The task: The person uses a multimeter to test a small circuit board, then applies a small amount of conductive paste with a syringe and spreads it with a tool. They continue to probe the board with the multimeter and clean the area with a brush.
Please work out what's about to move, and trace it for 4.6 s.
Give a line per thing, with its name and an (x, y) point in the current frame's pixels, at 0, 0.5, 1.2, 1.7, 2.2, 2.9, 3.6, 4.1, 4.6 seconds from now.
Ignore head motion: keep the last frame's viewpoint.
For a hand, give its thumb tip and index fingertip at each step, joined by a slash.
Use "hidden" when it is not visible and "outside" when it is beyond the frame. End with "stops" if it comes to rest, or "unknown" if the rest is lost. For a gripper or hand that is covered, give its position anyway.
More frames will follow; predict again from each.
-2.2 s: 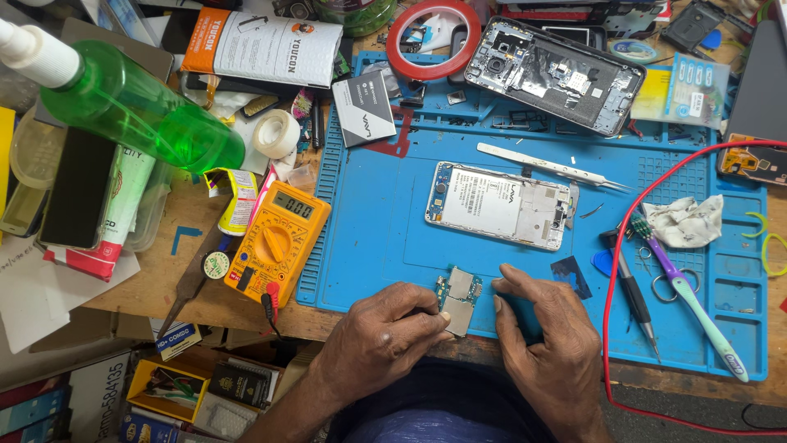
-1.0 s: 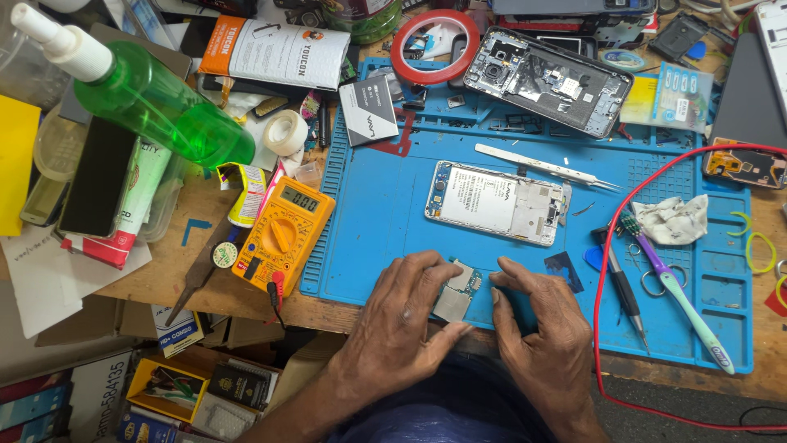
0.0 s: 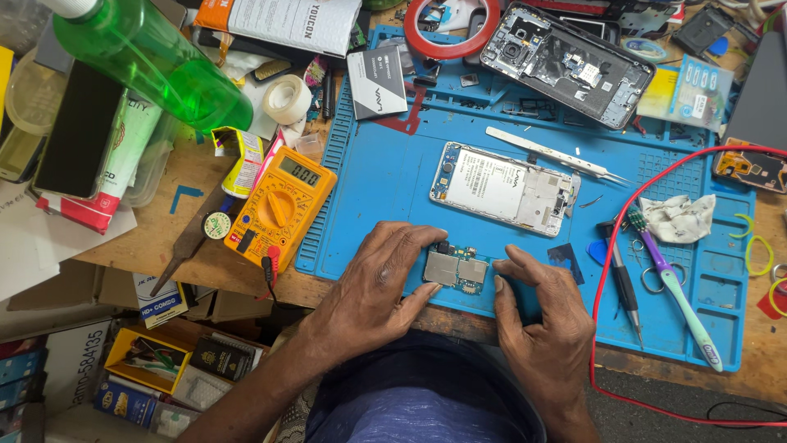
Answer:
small circuit board with metal shields: (455, 269) (453, 270) (452, 269) (472, 272) (475, 263) (469, 263) stops
purple and mint toothbrush: (673, 285) (673, 285) (673, 285) (673, 285) outside (621, 298) (585, 284) (579, 283) (651, 288)
left hand: (433, 290)/(440, 233) (434, 287)/(436, 236) (433, 288)/(435, 237) (451, 285)/(451, 235) (449, 284)/(457, 255) (449, 283)/(458, 260) (446, 284)/(455, 263) stops
right hand: (497, 284)/(511, 248) (498, 285)/(510, 249) (499, 284)/(511, 248) outside outside (599, 313)/(600, 265) (557, 301)/(535, 272) (552, 308)/(528, 279) (622, 310)/(601, 278)

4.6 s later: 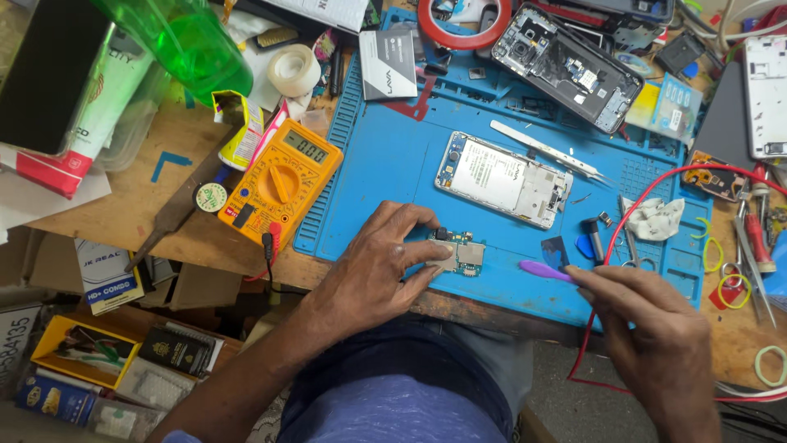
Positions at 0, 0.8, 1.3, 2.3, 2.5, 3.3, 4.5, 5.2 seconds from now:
purple and mint toothbrush: (605, 289) (529, 289) (533, 291) (540, 293) (600, 292) (537, 292) stops
right hand: (594, 302)/(579, 271) (521, 296)/(491, 265) (519, 302)/(489, 276) (530, 299)/(503, 269) (563, 290)/(537, 255) (530, 306)/(494, 275) (523, 302)/(493, 274) (520, 305)/(488, 272)

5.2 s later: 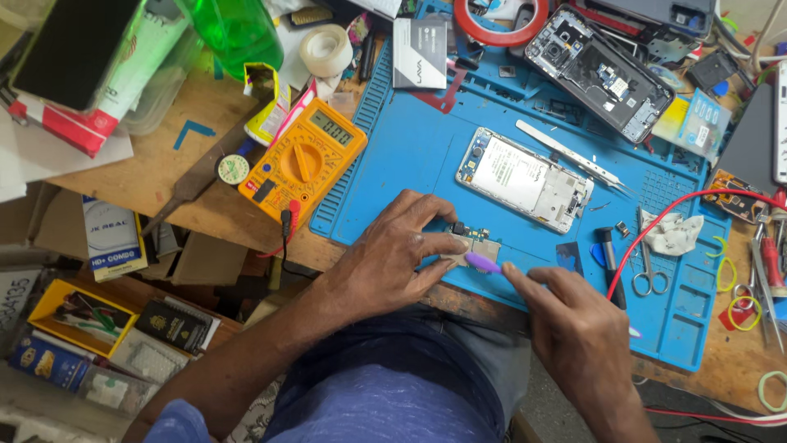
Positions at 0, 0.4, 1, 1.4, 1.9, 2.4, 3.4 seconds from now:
purple and mint toothbrush: (553, 295) (564, 296) (598, 301) (569, 297) (679, 297) (659, 262) hidden
left hand: (450, 268)/(463, 251) (451, 265)/(461, 249) (452, 266)/(462, 249) (453, 264)/(464, 245) (453, 264)/(463, 239) (458, 264)/(466, 226) (313, 159)/(295, 146)
right hand: (541, 303)/(512, 267) (549, 302)/(522, 269) (564, 300)/(539, 267) (550, 304)/(523, 271) (665, 303)/(668, 268) (672, 290)/(691, 271) (464, 262)/(469, 248)

